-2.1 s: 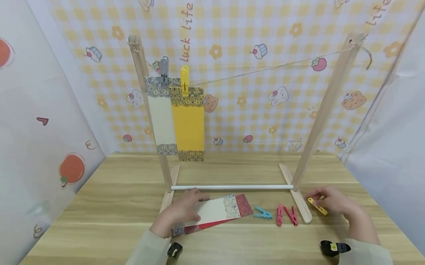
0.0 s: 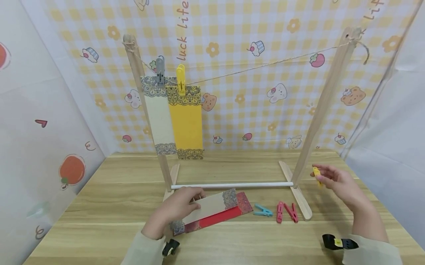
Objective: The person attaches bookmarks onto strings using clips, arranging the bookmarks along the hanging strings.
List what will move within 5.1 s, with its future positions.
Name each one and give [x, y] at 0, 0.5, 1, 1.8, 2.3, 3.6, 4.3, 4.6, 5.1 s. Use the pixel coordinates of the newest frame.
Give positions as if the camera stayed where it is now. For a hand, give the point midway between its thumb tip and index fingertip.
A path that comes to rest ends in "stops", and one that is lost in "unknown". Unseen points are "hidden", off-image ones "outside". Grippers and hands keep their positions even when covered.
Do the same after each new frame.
cream bookmark with lace ends: [207, 206] [206, 203] [205, 194] [206, 178] [206, 164] [205, 139] [204, 133] stops
yellow clip: [318, 177] [322, 171] [317, 167] [277, 162] [260, 146] [225, 94] [219, 75] [216, 70] [212, 74]
left hand: [201, 204] [199, 203] [196, 196] [196, 180] [194, 169] [195, 147] [195, 140] [194, 138] [194, 136]
right hand: [314, 171] [318, 164] [313, 162] [276, 157] [258, 140] [221, 91] [215, 70] [211, 63] [207, 67]

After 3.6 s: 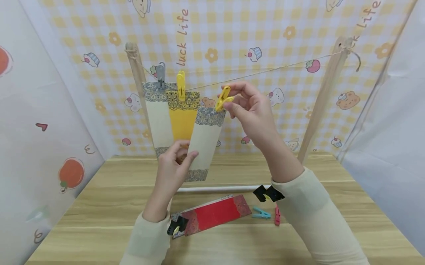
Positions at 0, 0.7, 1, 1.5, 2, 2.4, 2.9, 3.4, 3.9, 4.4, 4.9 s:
cream bookmark with lace ends: [205, 142] [203, 136] [203, 135] [203, 134] [204, 133] [205, 133] [206, 131] [210, 129] stops
yellow clip: [224, 99] [218, 80] [215, 75] [211, 79] [211, 86] [210, 88] stops
left hand: [194, 150] [194, 143] [194, 141] [193, 139] [193, 139] [194, 139] [195, 142] [190, 153] [198, 172] [205, 186] [209, 193]
right hand: [220, 96] [214, 76] [210, 69] [206, 73] [206, 81] [204, 84] [206, 79] [225, 88] [252, 136] [269, 175] [277, 194]

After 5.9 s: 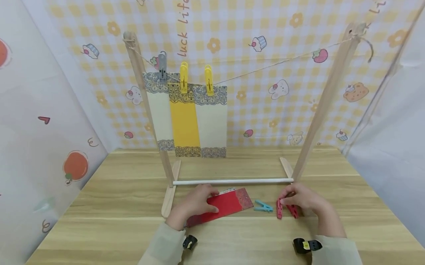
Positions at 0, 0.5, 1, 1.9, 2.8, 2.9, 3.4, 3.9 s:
red bookmark with lace ends: [220, 205] [221, 206] [221, 205] [220, 205] [222, 206] [222, 205] [223, 198] [225, 187]
red clip: [280, 208] [277, 207] [275, 199] [281, 182] [280, 174] [280, 174] [276, 171] [273, 164]
left hand: [216, 204] [217, 208] [217, 206] [215, 202] [218, 203] [218, 202] [218, 196] [215, 188]
right hand: [279, 204] [276, 203] [275, 195] [277, 175] [278, 167] [278, 166] [274, 165] [269, 158]

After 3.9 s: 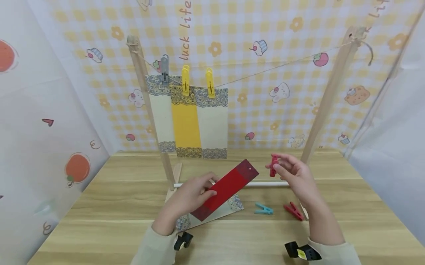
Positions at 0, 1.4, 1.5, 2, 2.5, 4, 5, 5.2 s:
red bookmark with lace ends: [226, 189] [230, 147] [230, 146] [230, 137] [231, 132] [233, 126] [240, 123] [240, 123]
red clip: [274, 166] [261, 112] [260, 107] [249, 88] [245, 73] [241, 80] stops
left hand: [216, 190] [219, 156] [220, 154] [221, 146] [222, 141] [227, 135] [218, 148] [216, 153]
right hand: [271, 160] [258, 106] [256, 102] [245, 82] [242, 66] [235, 72] [255, 72] [262, 85]

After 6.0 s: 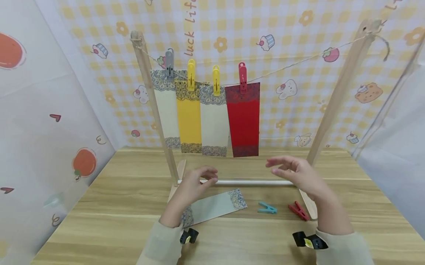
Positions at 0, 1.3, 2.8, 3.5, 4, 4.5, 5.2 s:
pale blue bookmark with lace ends: [214, 207] [218, 205] [219, 205] [220, 209] [220, 210] [222, 205] [227, 195]
light blue clip: [268, 209] [265, 210] [274, 201] [274, 197] [274, 192] [274, 187] [272, 178]
left hand: [216, 177] [215, 205] [217, 205] [219, 209] [220, 208] [224, 204] [225, 195]
right hand: [267, 167] [262, 215] [266, 200] [266, 197] [267, 190] [268, 186] [267, 176]

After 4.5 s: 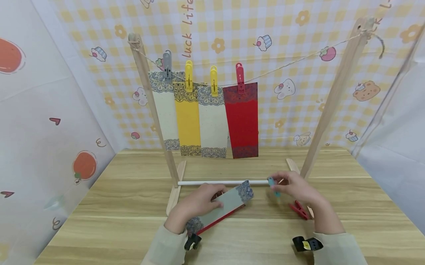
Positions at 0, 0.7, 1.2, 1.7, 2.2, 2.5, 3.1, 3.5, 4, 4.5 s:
pale blue bookmark with lace ends: [222, 205] [226, 194] [229, 187] [231, 170] [238, 161] [244, 154] [251, 143] [259, 132] [263, 123] [264, 122]
light blue clip: [274, 186] [271, 177] [272, 168] [274, 153] [280, 138] [281, 125] [282, 107] [289, 90] [286, 68] [279, 57]
left hand: [224, 204] [225, 195] [226, 187] [226, 172] [235, 162] [239, 156] [245, 142] [252, 131] [257, 122] [257, 120]
right hand: [268, 185] [266, 176] [268, 166] [272, 150] [276, 135] [278, 120] [278, 102] [286, 85] [284, 61] [276, 49]

